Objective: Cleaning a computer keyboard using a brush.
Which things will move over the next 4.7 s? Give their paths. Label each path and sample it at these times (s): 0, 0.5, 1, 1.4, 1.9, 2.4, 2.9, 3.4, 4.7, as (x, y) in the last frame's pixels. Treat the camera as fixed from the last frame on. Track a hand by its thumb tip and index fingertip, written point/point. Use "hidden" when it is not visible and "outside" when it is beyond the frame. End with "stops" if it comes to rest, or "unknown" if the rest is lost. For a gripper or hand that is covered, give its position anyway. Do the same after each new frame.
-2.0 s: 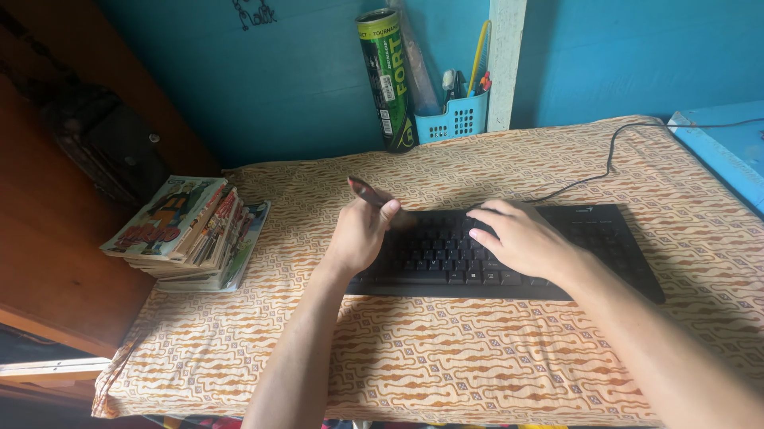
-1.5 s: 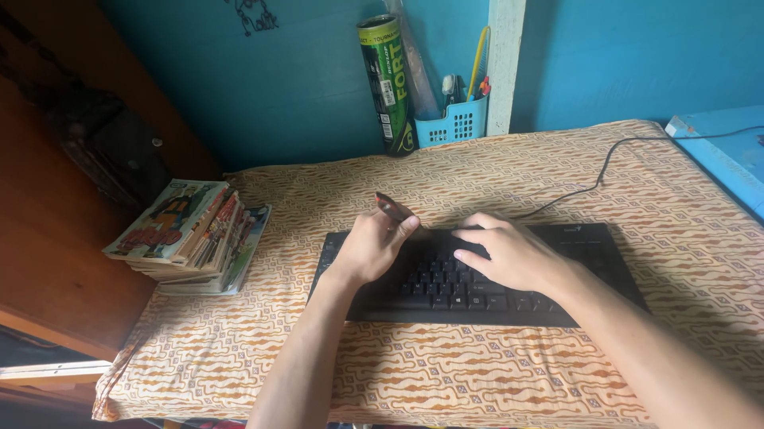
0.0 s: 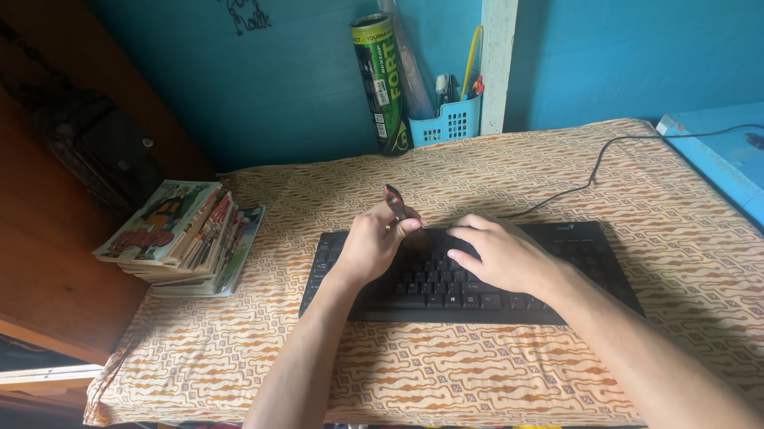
paintbrush with dark and red handle: (405, 216) (403, 220) (405, 223) (400, 216) (405, 220) (400, 218) (391, 210) (387, 211) (387, 219)
left hand: (417, 222)/(414, 220) (414, 222)/(409, 222) (418, 229)/(418, 222) (416, 219)/(406, 231) (421, 225)/(414, 226) (420, 224)/(412, 223) (413, 217)/(407, 220) (404, 211)/(397, 220) (403, 226)/(390, 224)
right hand: (450, 254)/(450, 234) (450, 255)/(450, 234) (449, 256)/(448, 234) (465, 245)/(450, 236) (445, 266)/(443, 242) (445, 264)/(439, 256) (457, 260)/(431, 262) (454, 255)/(439, 261) (444, 255)/(446, 251)

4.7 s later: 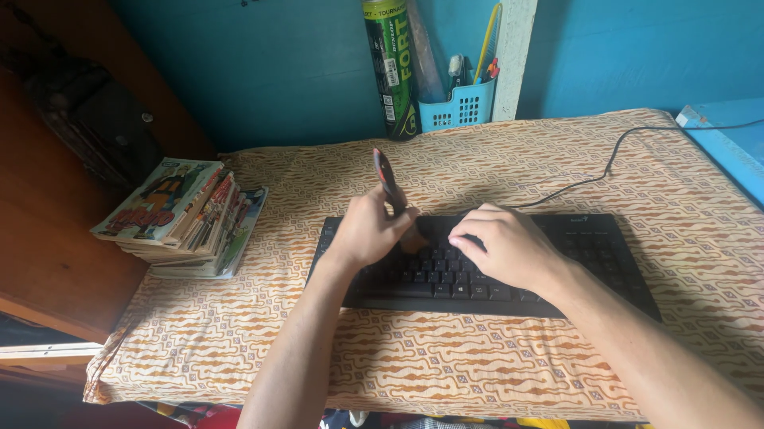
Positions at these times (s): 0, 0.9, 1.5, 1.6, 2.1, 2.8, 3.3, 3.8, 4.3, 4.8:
paintbrush with dark and red handle: (398, 204) (364, 200) (395, 214) (403, 218) (407, 226) (340, 209) (419, 224) (421, 230) (361, 214) (383, 219)
left hand: (414, 212)/(400, 209) (370, 207)/(364, 206) (427, 214)/(407, 231) (439, 221)/(415, 226) (426, 231)/(420, 227) (332, 207)/(330, 204) (427, 232)/(421, 224) (445, 235)/(421, 233) (370, 203)/(361, 225) (373, 225)/(372, 227)

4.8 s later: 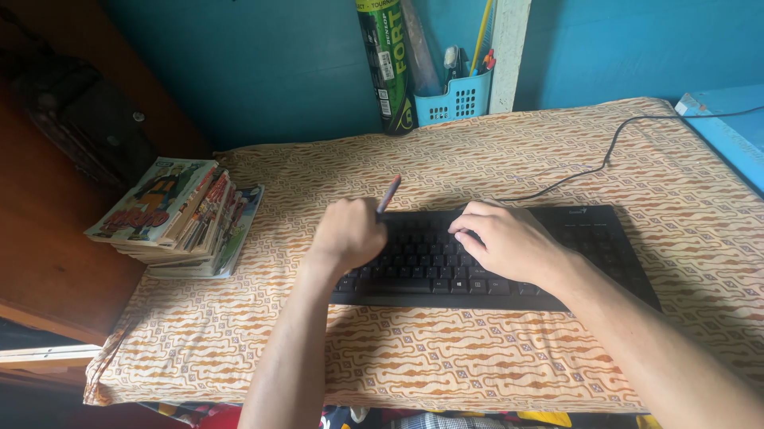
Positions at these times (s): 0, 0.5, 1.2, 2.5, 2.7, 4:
paintbrush with dark and red handle: (378, 214) (413, 222) (422, 224) stops
left hand: (368, 220)/(367, 222) (428, 231)/(411, 238) (449, 216)/(433, 231) stops
right hand: (457, 237)/(457, 233) (460, 239)/(457, 232) (473, 251)/(470, 215) (482, 255)/(479, 200) (485, 239)/(484, 199) (488, 252)/(478, 208)

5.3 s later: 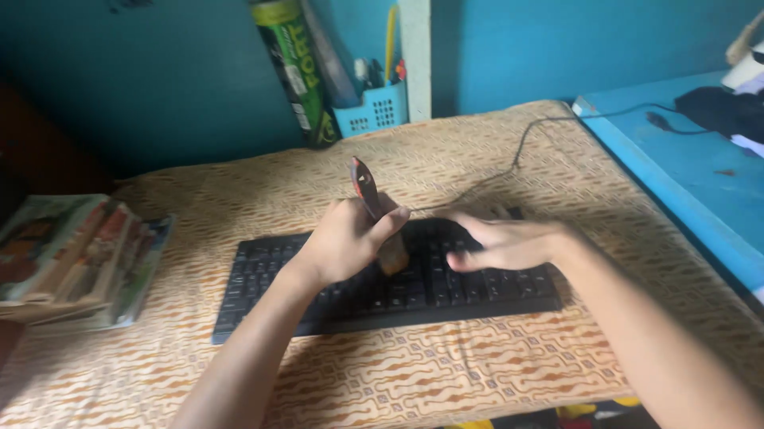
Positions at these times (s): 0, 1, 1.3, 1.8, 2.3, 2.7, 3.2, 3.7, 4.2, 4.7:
paintbrush with dark and red handle: (378, 217) (371, 220) (373, 216) (373, 219) (371, 215) (360, 207) (373, 207) (368, 204) (338, 196) (318, 193)
left hand: (404, 217)/(388, 236) (396, 214)/(380, 223) (397, 213)/(381, 222) (399, 216)/(379, 226) (397, 215)/(384, 224) (389, 210)/(380, 224) (400, 222)/(384, 229) (389, 223)/(373, 231) (354, 207)/(343, 220) (327, 213)/(314, 216)
right hand: (454, 265)/(442, 215) (532, 270)/(516, 167) (512, 245)/(524, 154) (504, 283)/(479, 173) (466, 263)/(459, 177) (455, 272)/(452, 192) (455, 262)/(449, 191) (423, 251)/(409, 221) stops

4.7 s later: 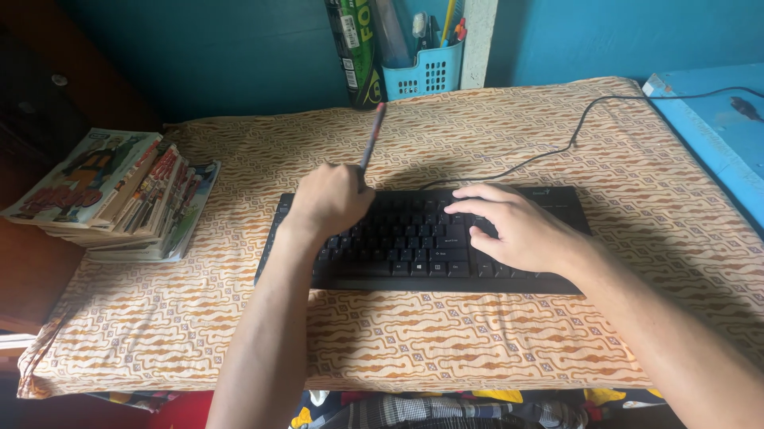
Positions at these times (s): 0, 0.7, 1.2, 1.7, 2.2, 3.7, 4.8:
paintbrush with dark and red handle: (362, 170) (410, 188) (415, 195) (455, 205) (477, 189) (434, 191) (424, 194)
left hand: (369, 191)/(356, 194) (415, 200)/(399, 197) (427, 204)/(412, 202) (469, 233)/(455, 214) (400, 205)/(391, 197) (366, 191)/(361, 186) (365, 191)/(359, 188)
right hand: (472, 234)/(450, 209) (459, 240)/(454, 199) (463, 236)/(450, 203) (466, 241)/(444, 205) (454, 214)/(449, 193) (419, 208)/(418, 204) (410, 209)/(429, 228)

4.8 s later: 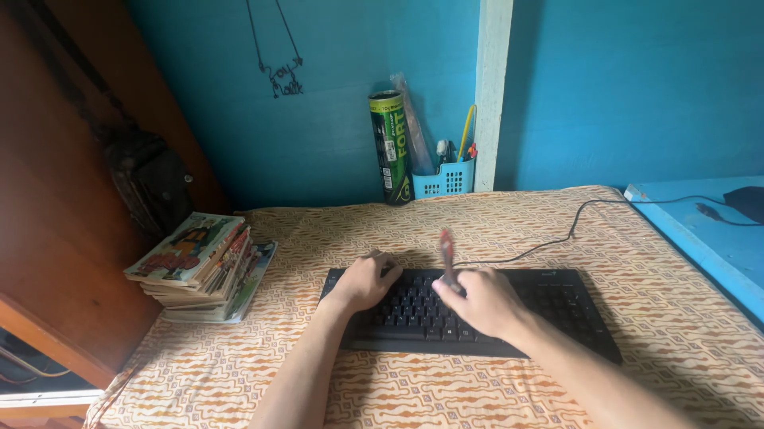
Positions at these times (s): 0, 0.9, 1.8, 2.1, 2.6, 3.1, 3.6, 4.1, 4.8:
paintbrush with dark and red handle: (450, 274) (447, 295) (454, 302) (461, 298) (454, 296) (477, 286) (476, 290) (499, 266) (494, 262)
black wired keyboard: (460, 311) (460, 311) (460, 311) (460, 311) (460, 311) (460, 311) (451, 332) (457, 327) (452, 322)
left hand: (399, 270)/(393, 267) (399, 278)/(393, 277) (403, 277)/(397, 273) (401, 281)/(395, 278) (401, 283)/(393, 283) (400, 281)/(394, 277) (395, 281)/(388, 281) (368, 269)/(366, 265) (368, 272)/(368, 271)
right hand: (439, 287)/(455, 305) (437, 307)/(453, 316) (429, 320)/(425, 312) (436, 314)/(438, 311) (435, 312)/(430, 290) (451, 296)/(446, 290) (452, 288)/(448, 282) (478, 270)/(477, 267) (472, 263)/(471, 259)

